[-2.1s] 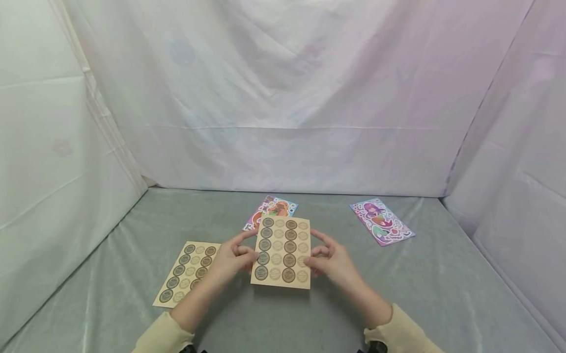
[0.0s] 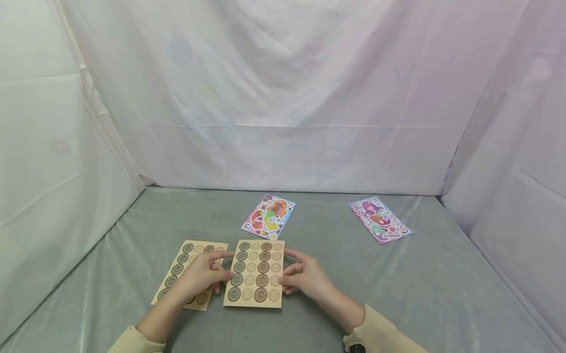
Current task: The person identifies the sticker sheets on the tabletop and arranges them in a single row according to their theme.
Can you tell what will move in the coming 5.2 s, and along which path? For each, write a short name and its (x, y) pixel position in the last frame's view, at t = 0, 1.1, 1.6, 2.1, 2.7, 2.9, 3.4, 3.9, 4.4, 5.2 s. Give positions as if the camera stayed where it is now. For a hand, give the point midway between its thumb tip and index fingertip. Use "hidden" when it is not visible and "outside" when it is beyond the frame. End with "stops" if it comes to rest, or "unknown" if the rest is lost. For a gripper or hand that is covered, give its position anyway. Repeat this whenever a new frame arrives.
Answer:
left hand: (235, 267) (229, 271) (228, 273) (228, 271) (229, 271) (229, 271) (230, 271) (231, 270) (230, 264) (236, 243)
right hand: (281, 267) (274, 273) (274, 275) (274, 274) (274, 276) (273, 276) (274, 276) (273, 276) (276, 274) (288, 251)

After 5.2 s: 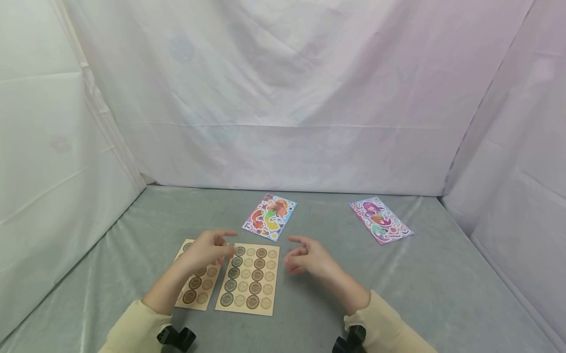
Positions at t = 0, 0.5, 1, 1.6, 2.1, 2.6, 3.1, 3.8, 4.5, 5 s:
left hand: (237, 243) (238, 228) (239, 219) (242, 212) (246, 209) (248, 212) (247, 213) (251, 217) stops
right hand: (288, 251) (289, 242) (293, 235) (293, 227) (291, 225) (289, 223) stops

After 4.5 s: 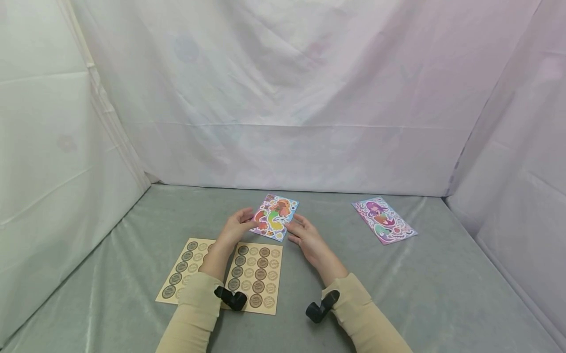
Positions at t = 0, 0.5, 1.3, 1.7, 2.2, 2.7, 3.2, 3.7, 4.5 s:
right hand: (291, 220) (291, 220) (292, 220) (297, 221) (302, 221) (303, 220) (304, 217) (302, 216) (306, 212)

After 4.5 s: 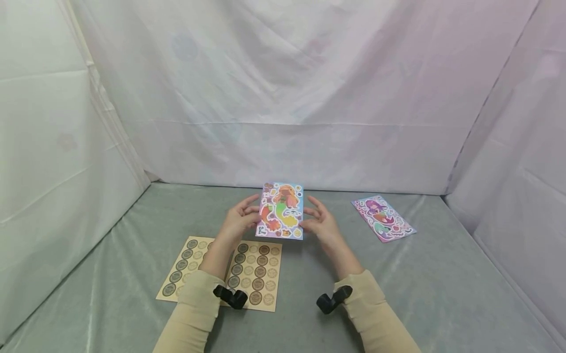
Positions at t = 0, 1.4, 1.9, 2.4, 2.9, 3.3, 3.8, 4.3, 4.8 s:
orange-haired mermaid sticker sheet: (281, 210) (288, 210) (291, 211) (296, 215) (302, 219) (305, 225) (310, 233) (313, 239) (314, 244)
left hand: (259, 206) (266, 204) (270, 205) (274, 209) (279, 212) (284, 218) (286, 225) (290, 233) (290, 238)
right hand: (306, 211) (310, 210) (314, 211) (319, 213) (325, 219) (329, 226) (334, 234) (337, 240) (339, 245)

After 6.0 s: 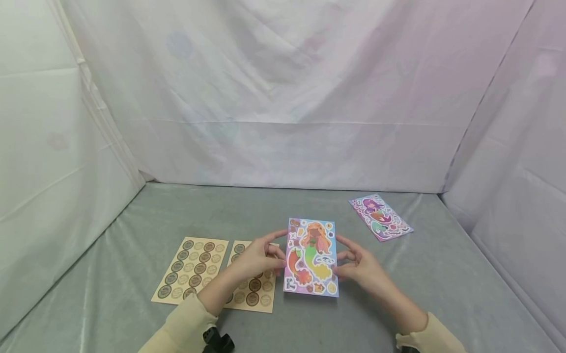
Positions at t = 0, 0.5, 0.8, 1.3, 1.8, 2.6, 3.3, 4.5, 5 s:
orange-haired mermaid sticker sheet: (311, 255) (311, 261) (311, 264) (311, 269) (310, 273) (309, 278) stops
left hand: (288, 248) (289, 253) (288, 255) (288, 260) (288, 264) (287, 268) (287, 269) (290, 267) (291, 261)
right hand: (336, 255) (335, 258) (334, 260) (334, 263) (333, 268) (332, 271) (331, 273) (330, 275) (332, 271)

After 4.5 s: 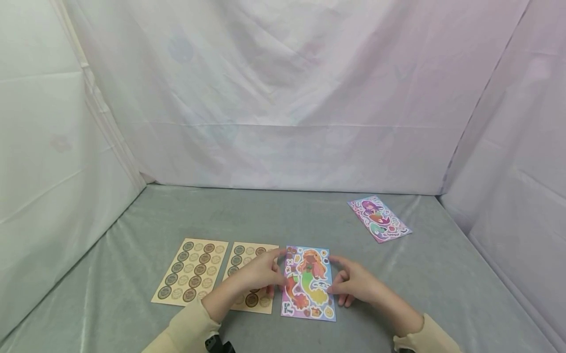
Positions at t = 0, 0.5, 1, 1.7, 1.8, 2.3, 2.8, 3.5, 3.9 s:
left hand: (289, 268) (290, 261) (287, 251) (290, 242) (291, 241) (299, 232) (305, 228) (310, 220) (315, 218)
right hand: (329, 276) (331, 271) (335, 264) (339, 256) (340, 254) (351, 244) (360, 237) (374, 224) (387, 216)

